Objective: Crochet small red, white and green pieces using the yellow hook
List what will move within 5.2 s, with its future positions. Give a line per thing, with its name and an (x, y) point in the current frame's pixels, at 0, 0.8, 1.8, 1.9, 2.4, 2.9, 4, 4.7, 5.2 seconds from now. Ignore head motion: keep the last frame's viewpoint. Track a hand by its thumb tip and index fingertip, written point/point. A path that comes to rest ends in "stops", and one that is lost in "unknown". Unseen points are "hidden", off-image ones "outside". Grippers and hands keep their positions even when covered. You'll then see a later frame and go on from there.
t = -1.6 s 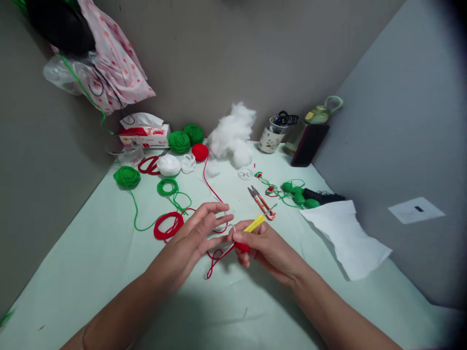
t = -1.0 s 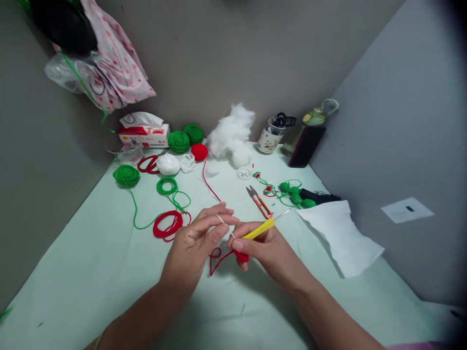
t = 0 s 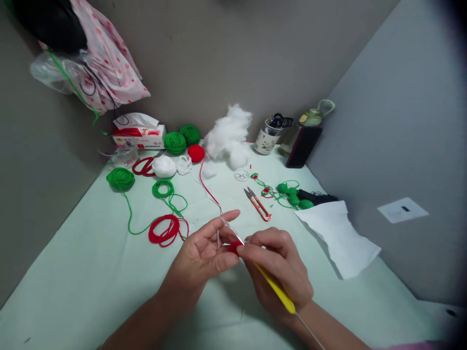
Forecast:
yellow crochet hook: (276, 288) (276, 249) (257, 275) (252, 284) (275, 240) (270, 235) (286, 337) outside outside
small red and white crochet piece: (234, 248) (227, 246) (226, 246) (226, 247) (216, 242) (225, 246) (240, 305) outside outside
white yarn strand: (224, 223) (217, 225) (211, 219) (211, 220) (212, 225) (215, 223) (221, 269) (229, 313) (230, 316)
left hand: (242, 252)/(237, 212) (231, 234)/(231, 212) (229, 234)/(218, 208) (229, 232)/(221, 209) (221, 231)/(224, 213) (231, 236)/(228, 213) (237, 284)/(233, 253) outside/(249, 303) outside/(244, 297)
right hand: (247, 249)/(233, 252) (241, 241)/(232, 240) (235, 252)/(219, 238) (231, 257)/(219, 237) (250, 236)/(238, 232) (245, 233)/(234, 231) (241, 302)/(243, 302) outside (255, 342)/outside

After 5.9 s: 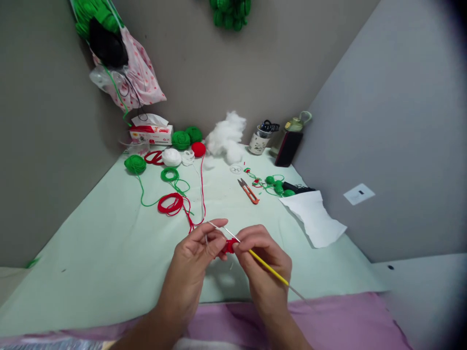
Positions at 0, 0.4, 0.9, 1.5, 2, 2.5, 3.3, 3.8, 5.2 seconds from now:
yellow crochet hook: (269, 267) (268, 268) (264, 257) (268, 231) (283, 250) (272, 299) (287, 270) (278, 303) (283, 252)
small red and white crochet piece: (230, 246) (232, 244) (229, 245) (228, 248) (226, 247) (232, 251) (236, 257) (235, 255) (223, 261)
white yarn strand: (217, 227) (217, 226) (214, 225) (217, 230) (216, 230) (218, 234) (219, 229) (221, 233) (217, 240)
left hand: (228, 232)/(227, 222) (231, 237)/(227, 221) (231, 240)/(224, 217) (230, 242)/(230, 223) (228, 245)/(227, 224) (237, 251)/(229, 229) (225, 242)/(232, 226) (236, 246)/(232, 226) (226, 262)/(230, 238)
right hand: (235, 244)/(237, 251) (235, 241)/(236, 249) (237, 241)/(238, 237) (258, 229)/(248, 235) (256, 244)/(247, 245) (239, 262)/(234, 255) (254, 256)/(245, 254) (241, 267)/(237, 254) (260, 247)/(251, 251)

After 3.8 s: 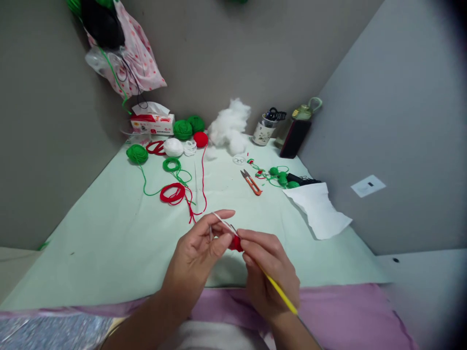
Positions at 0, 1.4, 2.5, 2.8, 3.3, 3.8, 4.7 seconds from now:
yellow crochet hook: (279, 290) (285, 240) (269, 245) (269, 235) (278, 240) (277, 251) (285, 284)
small red and white crochet piece: (236, 243) (224, 248) stops
white yarn strand: (222, 221) (218, 228) (222, 229) (218, 228) (217, 228) (217, 222) (211, 228)
left hand: (237, 234)/(234, 214) (227, 250)/(232, 227) (236, 245)/(234, 224) (227, 237)/(229, 222) (226, 237)/(229, 226) (212, 222)/(233, 222) (220, 236)/(224, 226)
right hand: (242, 255)/(238, 241) (262, 236)/(252, 239) (247, 238)/(239, 239) (250, 230)/(242, 234) (257, 238)/(246, 241) (253, 247)/(242, 247) (246, 260)/(234, 254)

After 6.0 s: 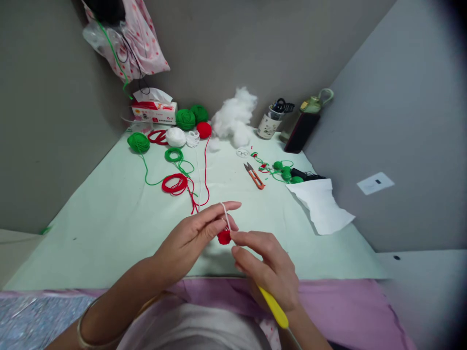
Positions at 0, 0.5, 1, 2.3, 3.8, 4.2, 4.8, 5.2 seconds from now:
yellow crochet hook: (270, 301) (272, 297) (264, 294) (271, 256) (280, 243) (281, 229) (289, 284) (294, 257)
small red and white crochet piece: (225, 236) (229, 232) (228, 231) (231, 240) (233, 242) stops
white yarn strand: (226, 215) (217, 216) (217, 218) (221, 220) (223, 224) stops
left hand: (226, 217)/(240, 206) (223, 223)/(233, 213) (228, 232)/(232, 218) (235, 232)/(233, 211) (238, 241)/(235, 217) (233, 238)/(235, 221) stops
right hand: (243, 249)/(227, 252) (244, 247)/(228, 245) (237, 246)/(223, 235) (241, 242)/(230, 236) (254, 235)/(246, 235) (266, 226)/(254, 235) (253, 262)/(239, 251) (261, 247)/(248, 248)

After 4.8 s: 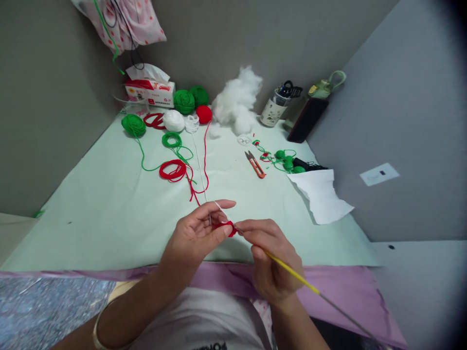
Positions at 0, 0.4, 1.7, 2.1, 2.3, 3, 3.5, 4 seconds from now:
yellow crochet hook: (290, 270) (296, 244) (271, 272) (285, 253) (288, 240) (295, 266) (271, 302) (266, 304)
left hand: (235, 224)/(234, 205) (232, 222)/(233, 206) (233, 214)/(240, 206) (224, 215)/(234, 206) (221, 215)/(231, 205) (219, 218)/(229, 206) (228, 222)/(229, 202) (232, 225)/(235, 202)
right hand: (253, 248)/(238, 238) (262, 234)/(248, 235) (240, 243)/(232, 235) (249, 237)/(237, 233) (258, 232)/(246, 230) (253, 246)/(238, 240) (235, 243)/(227, 227) (235, 244)/(222, 241)

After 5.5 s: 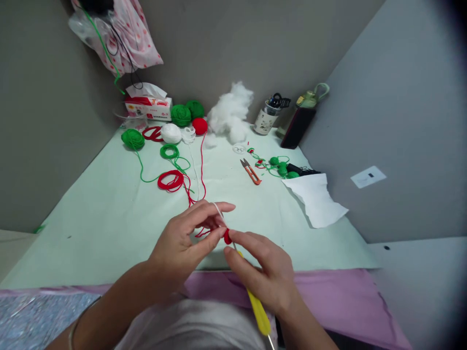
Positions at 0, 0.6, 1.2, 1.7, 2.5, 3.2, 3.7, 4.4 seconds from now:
yellow crochet hook: (258, 309) (258, 301) (266, 292) (282, 252) (275, 250) (272, 220) (286, 252) (276, 239)
left hand: (223, 227)/(235, 210) (233, 231)/(237, 217) (235, 232)/(233, 210) (232, 230)/(233, 209) (231, 226)/(235, 214) (230, 232)/(233, 215) stops
right hand: (231, 254)/(218, 255) (241, 253)/(225, 248) (242, 249)/(229, 242) (247, 240)/(241, 238) (247, 233)/(236, 227) (256, 220)/(246, 228) (252, 242)/(238, 240) (251, 232)/(238, 233)

